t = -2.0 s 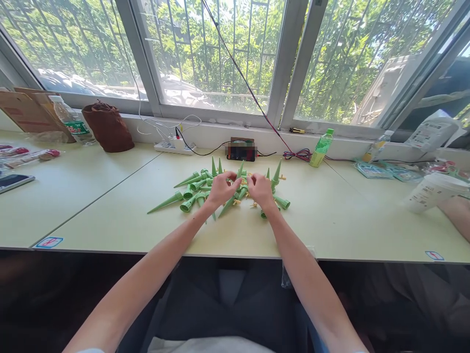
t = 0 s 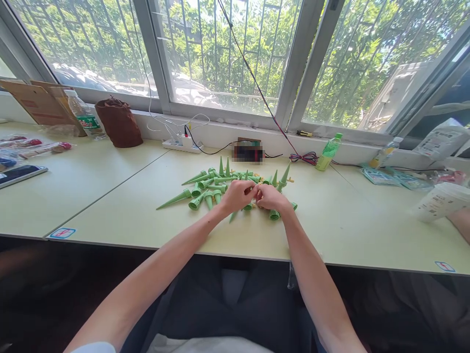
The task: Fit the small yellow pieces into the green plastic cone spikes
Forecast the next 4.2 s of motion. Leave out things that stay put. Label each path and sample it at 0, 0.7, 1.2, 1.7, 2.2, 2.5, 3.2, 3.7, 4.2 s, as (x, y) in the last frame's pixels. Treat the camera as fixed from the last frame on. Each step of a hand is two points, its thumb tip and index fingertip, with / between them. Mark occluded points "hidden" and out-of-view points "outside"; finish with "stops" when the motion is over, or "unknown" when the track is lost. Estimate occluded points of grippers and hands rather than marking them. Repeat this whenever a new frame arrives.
green plastic cone spike: (235, 213) (235, 213) (236, 213) (235, 212) (236, 213) (238, 214) (238, 207) stops
small yellow piece: (256, 187) (259, 182) (256, 181) (253, 179) (261, 176) (259, 176) (256, 177) (250, 182) (247, 184)
left hand: (257, 187)/(250, 197) (256, 187)/(255, 192) (255, 186)/(252, 191) (252, 181)/(253, 186) (256, 191)/(252, 193) (256, 197)/(253, 198) (250, 187)/(254, 185) (242, 178)/(248, 179) (237, 177)/(243, 180)
right hand: (263, 205)/(258, 200) (261, 182)/(260, 178) (258, 182)/(257, 179) (255, 180)/(252, 180) (261, 172)/(260, 178) (259, 171)/(259, 180) (257, 177)/(257, 180) (251, 182)/(250, 187) (249, 181)/(250, 190)

